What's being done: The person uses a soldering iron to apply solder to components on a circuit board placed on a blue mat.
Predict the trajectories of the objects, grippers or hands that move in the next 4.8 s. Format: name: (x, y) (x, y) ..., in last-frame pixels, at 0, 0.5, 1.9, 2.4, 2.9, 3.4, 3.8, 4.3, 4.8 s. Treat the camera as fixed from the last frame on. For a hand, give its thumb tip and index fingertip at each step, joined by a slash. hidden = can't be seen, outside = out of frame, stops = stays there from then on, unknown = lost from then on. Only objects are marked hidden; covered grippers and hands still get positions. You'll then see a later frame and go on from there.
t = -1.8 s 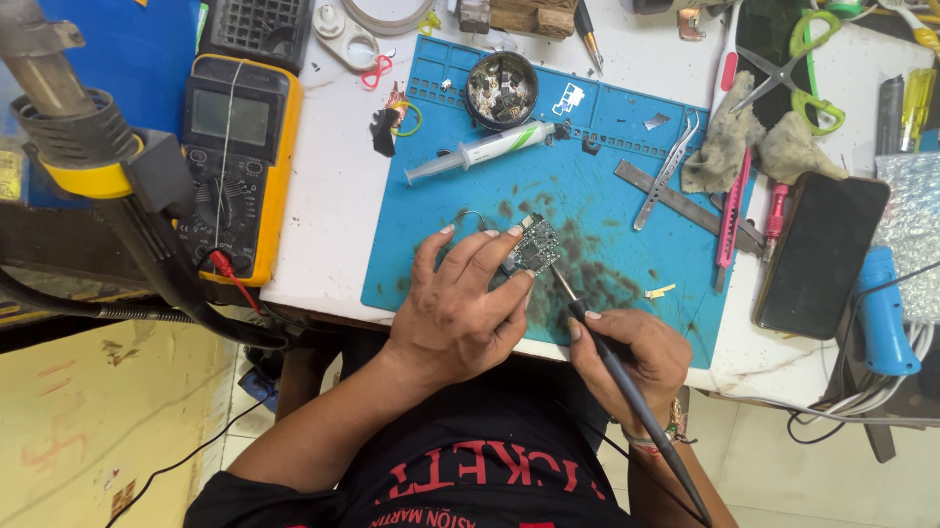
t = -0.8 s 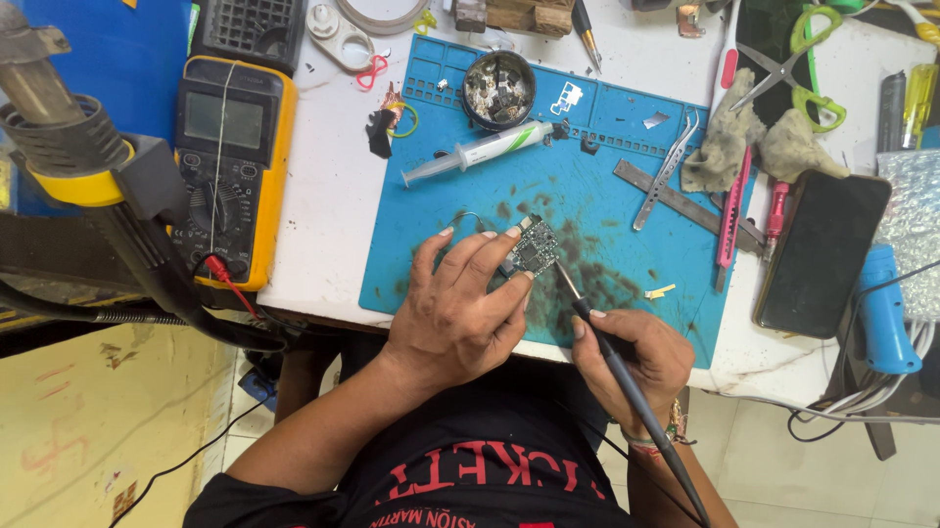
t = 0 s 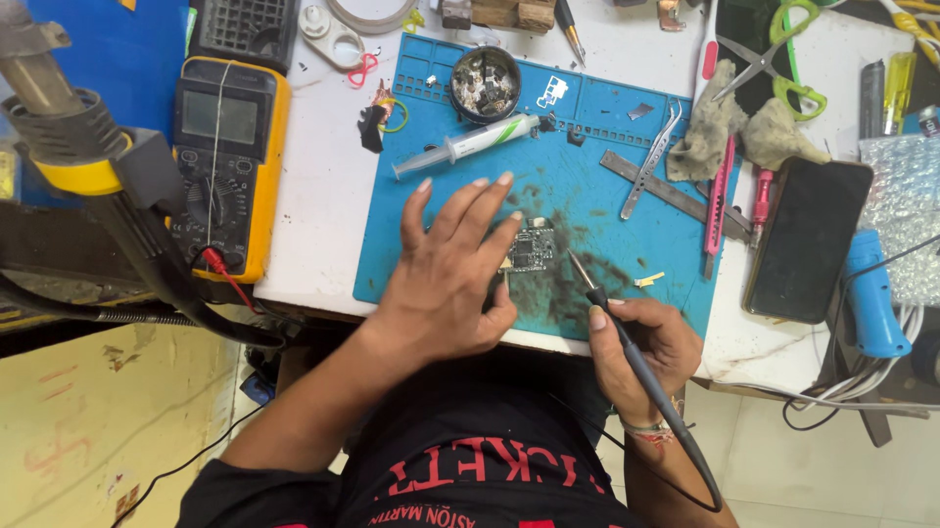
black soldering iron: (643, 374) (627, 376) (598, 376) (598, 375) (600, 376) (599, 376) (599, 375) (599, 371) (596, 362)
small green circuit board: (523, 246) (519, 238) (512, 229) stops
left hand: (500, 293)/(511, 219) (508, 286)/(508, 240) (508, 270)/(504, 258) (508, 273)/(503, 257) (507, 272)/(504, 258) (506, 274)/(504, 256) stops
right hand: (600, 311)/(618, 305) (580, 314)/(597, 309) (555, 319)/(570, 313) (557, 319)/(570, 314) (559, 315)/(571, 309) (559, 316)/(573, 310) (561, 313)/(579, 307) (557, 318)/(572, 311) (553, 316)/(570, 307)

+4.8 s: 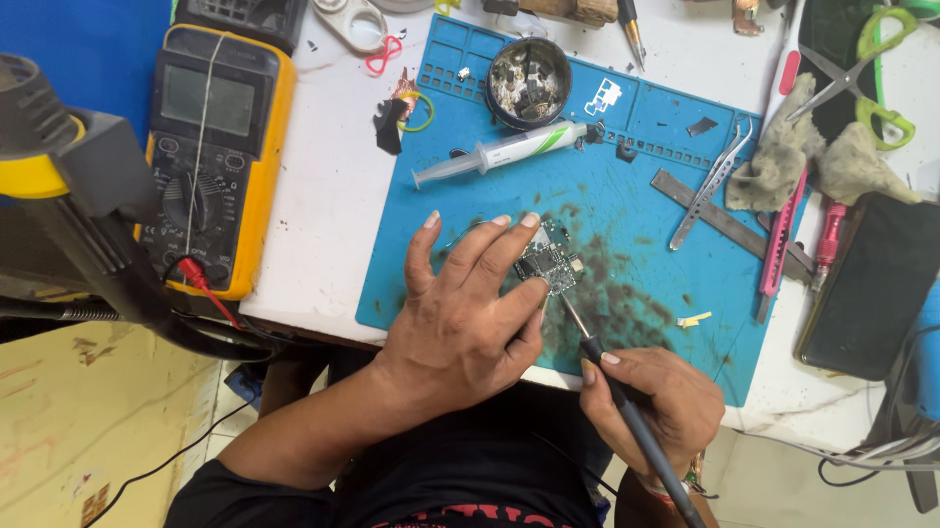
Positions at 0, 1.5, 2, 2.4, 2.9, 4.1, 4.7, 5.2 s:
right hand: (589, 363)/(612, 358) (591, 374)/(612, 373) (602, 369)/(624, 370) (609, 372)/(631, 369) (596, 371)/(617, 369) (589, 373)/(609, 371) (591, 371)/(613, 371) (599, 363)/(625, 366)

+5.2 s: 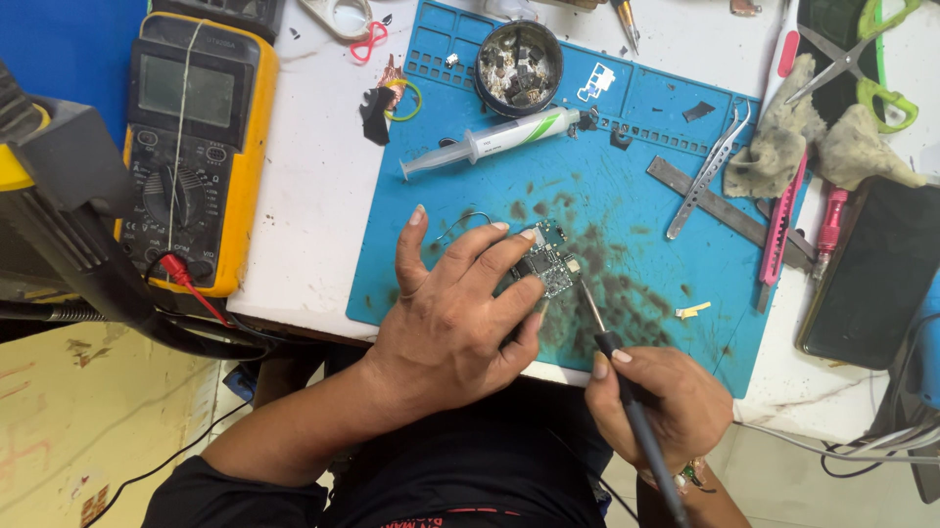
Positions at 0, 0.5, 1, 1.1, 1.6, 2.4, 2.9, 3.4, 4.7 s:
black soldering iron: (642, 428) (661, 423) (657, 429) (656, 426) (659, 416) (658, 416) (655, 416) stops
left hand: (538, 320)/(533, 284) (516, 312)/(547, 258) (522, 314)/(545, 251) (522, 327)/(538, 259) (535, 327)/(529, 280) (534, 321)/(529, 282) stops
right hand: (600, 353)/(626, 355) (613, 361)/(638, 350) (602, 362)/(622, 352) (603, 361)/(618, 351) (602, 360)/(615, 345) (599, 358)/(613, 344) (598, 359)/(610, 345) (598, 359)/(611, 348) (589, 363)/(605, 355)

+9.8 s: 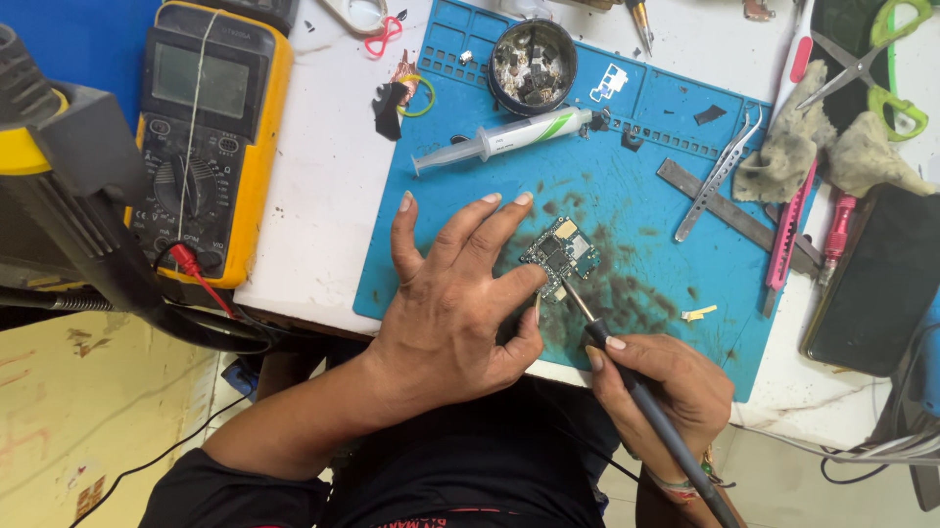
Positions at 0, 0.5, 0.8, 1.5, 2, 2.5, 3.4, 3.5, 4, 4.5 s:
black soldering iron: (656, 417) (655, 416) (656, 418) (654, 417) (664, 423) (669, 427) (690, 415) (693, 415) (671, 411) (665, 409)
small green circuit board: (560, 255) (559, 257) (559, 258) (558, 255) (556, 258) (541, 277) (565, 280) stops
left hand: (537, 316)/(534, 282) (537, 317)/(534, 281) (535, 317)/(533, 282) (535, 316)/(532, 282) (532, 318)/(531, 279) (536, 320)/(552, 242) (553, 324)/(557, 243) (559, 330)/(561, 253) (550, 336)/(538, 270) (550, 336)/(537, 270)
right hand: (597, 354)/(614, 339) (595, 354)/(613, 338) (595, 352)/(614, 339) (595, 353)/(612, 338) (611, 355)/(631, 341) (613, 354)/(633, 343) (633, 349)/(653, 335) (632, 347)/(652, 335) (613, 344)/(631, 334) (608, 344)/(626, 332)

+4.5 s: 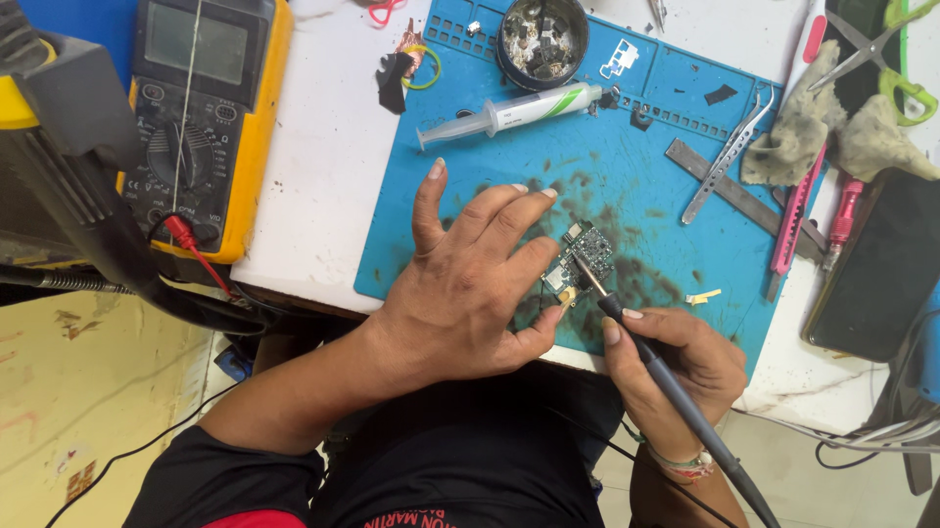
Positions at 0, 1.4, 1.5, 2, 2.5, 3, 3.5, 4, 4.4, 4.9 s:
black soldering iron: (671, 389) (670, 392) (670, 391) (672, 391) (669, 392) (670, 394) (685, 394) (692, 402) (709, 414) (721, 421)
small green circuit board: (574, 261) (578, 259) (578, 259) (578, 261) (579, 260) (578, 261) (571, 270) (581, 266) (593, 268) (602, 261)
left hand: (557, 315)/(546, 248) (559, 312)/(547, 245) (559, 312)/(547, 247) (558, 314)/(548, 248) (559, 313)/(546, 248) (558, 314)/(547, 250) (567, 319)/(554, 246) (565, 320)/(581, 222) (546, 324)/(581, 233) (571, 320)/(606, 234)
right hand: (614, 325)/(633, 312) (609, 329)/(628, 316) (611, 327)/(629, 315) (615, 326)/(632, 315) (612, 329)/(630, 319) (613, 330)/(631, 319) (638, 332)/(662, 320) (642, 339)/(665, 331) (658, 349)/(676, 351) (667, 357)/(680, 359)

